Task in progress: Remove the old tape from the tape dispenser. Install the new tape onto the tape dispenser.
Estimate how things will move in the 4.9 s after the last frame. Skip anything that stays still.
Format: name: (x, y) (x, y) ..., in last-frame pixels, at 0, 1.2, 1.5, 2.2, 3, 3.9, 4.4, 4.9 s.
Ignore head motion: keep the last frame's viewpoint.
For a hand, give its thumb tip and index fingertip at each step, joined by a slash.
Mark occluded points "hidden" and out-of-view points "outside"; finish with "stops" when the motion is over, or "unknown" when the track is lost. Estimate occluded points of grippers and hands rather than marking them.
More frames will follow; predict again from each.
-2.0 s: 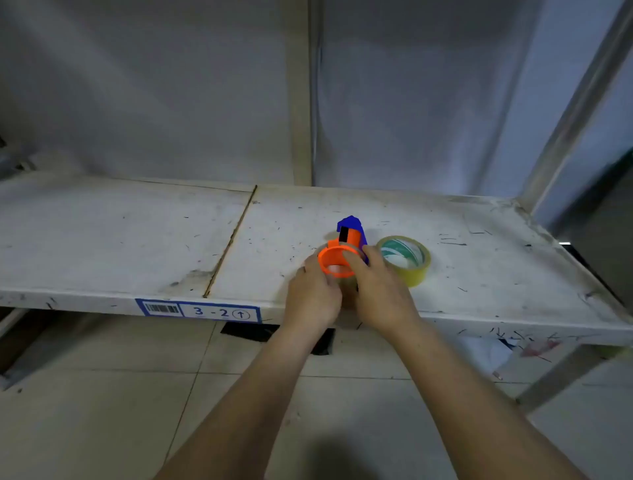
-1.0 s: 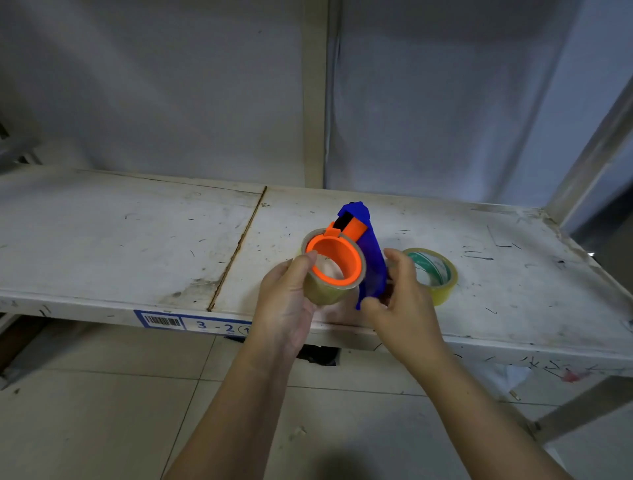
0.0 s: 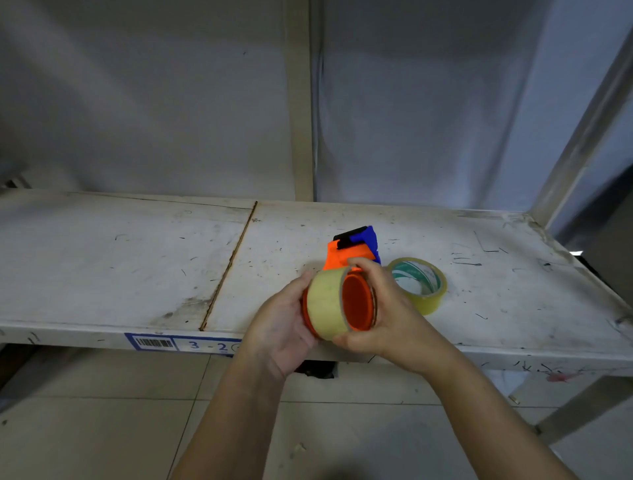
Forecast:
orange and blue tape dispenser: (349, 269) (346, 287) (337, 279) (328, 267) (333, 287) (329, 278) (329, 278) (322, 291)
pale tape roll with patterned core: (338, 302) (330, 314) (338, 310) (350, 284) (481, 296) (481, 302) stops
yellow tape roll with green core: (415, 285) (415, 285) (415, 285) (415, 285) (415, 285) (389, 274) (363, 287) (390, 253)
left hand: (313, 270)/(336, 275) (305, 298)/(313, 302) (298, 284)/(320, 295) (296, 284)/(318, 284) (307, 292)/(299, 274) (371, 285)/(357, 253) (325, 250)/(340, 256) (308, 282)/(293, 282)
right hand: (332, 340)/(343, 260) (329, 350)/(320, 266) (321, 325)/(339, 248) (339, 317)/(346, 238) (447, 291)/(493, 273) (383, 280)/(386, 283) (363, 302)/(359, 293) (390, 261)/(393, 262)

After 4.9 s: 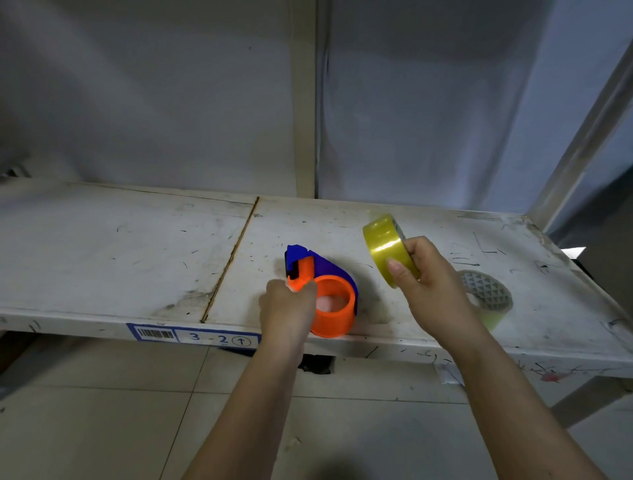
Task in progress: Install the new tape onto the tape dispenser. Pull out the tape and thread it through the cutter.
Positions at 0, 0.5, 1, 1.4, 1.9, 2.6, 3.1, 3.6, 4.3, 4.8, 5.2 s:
orange and blue tape dispenser: (321, 287) (322, 282) (311, 264) (315, 268) (295, 253) (318, 247) (327, 256) (338, 260) (360, 271) (363, 286) (351, 279)
yellow tape roll with green core: (391, 250) (373, 273) (384, 248) (361, 255) (316, 279) (316, 290) (318, 298) (326, 298) (347, 304) (350, 316) (340, 302)
left hand: (308, 277)/(293, 277) (310, 279)/(303, 269) (295, 281)/(300, 275) (280, 261)/(292, 256) (270, 256)/(275, 253) (283, 253)/(313, 251) (283, 248)/(315, 260) (288, 249)/(316, 252) (319, 252)/(338, 252) (378, 277)/(338, 252) (366, 292)/(328, 277)
right hand: (390, 258)/(393, 259) (365, 269)/(374, 277) (382, 250)/(382, 250) (377, 243)/(361, 245) (328, 274)/(316, 278) (342, 265)/(336, 242) (338, 264)/(326, 282) (375, 250)/(340, 269) (359, 258)/(355, 263) (371, 252)/(370, 255) (356, 260)/(349, 265)

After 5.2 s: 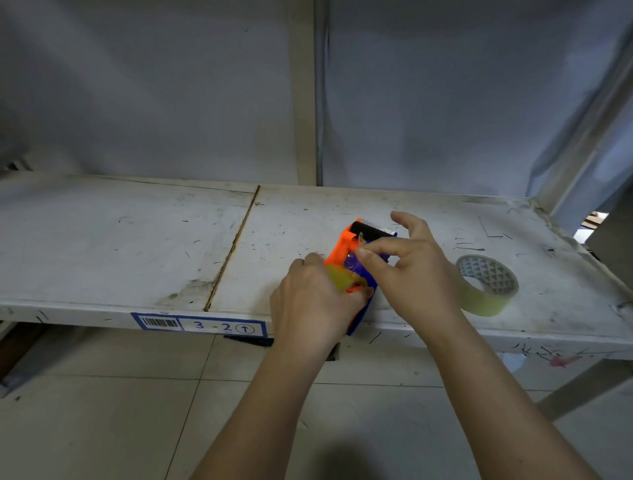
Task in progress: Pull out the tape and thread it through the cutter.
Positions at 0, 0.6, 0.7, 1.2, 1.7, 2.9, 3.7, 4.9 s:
orange and blue tape dispenser: (354, 265) (366, 261) (364, 274) (364, 275) (362, 271) (363, 271) (364, 274) (356, 280)
yellow tape roll with green core: (342, 287) (348, 280) (345, 292) (346, 293) (343, 287) (343, 291) (345, 295) (351, 321)
left hand: (368, 277)/(330, 263) (379, 285)/(348, 256) (373, 299)/(343, 269) (373, 301)/(343, 268) (371, 295)/(340, 258) (363, 303)/(341, 264) (368, 306)/(347, 264) (354, 292)/(353, 275)
right hand: (358, 245)/(351, 250) (380, 234)/(377, 239) (434, 224)/(418, 224) (360, 258)/(383, 256) (385, 234)/(394, 246) (413, 214)/(415, 228) (477, 198)/(471, 203) (395, 236)/(406, 231)

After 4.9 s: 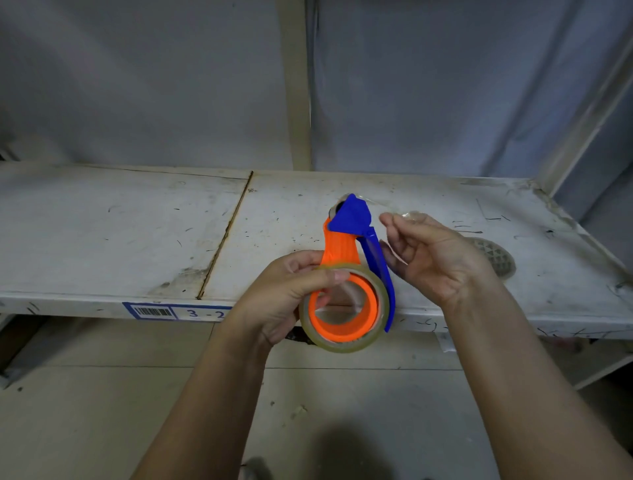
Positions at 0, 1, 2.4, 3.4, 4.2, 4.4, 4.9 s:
orange and blue tape dispenser: (348, 265) (338, 251) (333, 252) (330, 235) (342, 231) (341, 232) (354, 233)
yellow tape roll with green core: (343, 307) (335, 294) (335, 290) (330, 271) (344, 266) (343, 258) (351, 252)
left hand: (345, 277)/(346, 260) (338, 268)/(331, 244) (330, 262)/(336, 252) (342, 257)/(323, 224) (338, 238)/(333, 237) (330, 219)/(334, 237) (328, 236)/(338, 224)
right hand: (388, 219)/(399, 214) (362, 252)/(354, 242) (381, 244)/(354, 225) (345, 269)/(345, 227) (353, 250)/(354, 238) (362, 242)/(363, 256) (371, 236)/(375, 248)

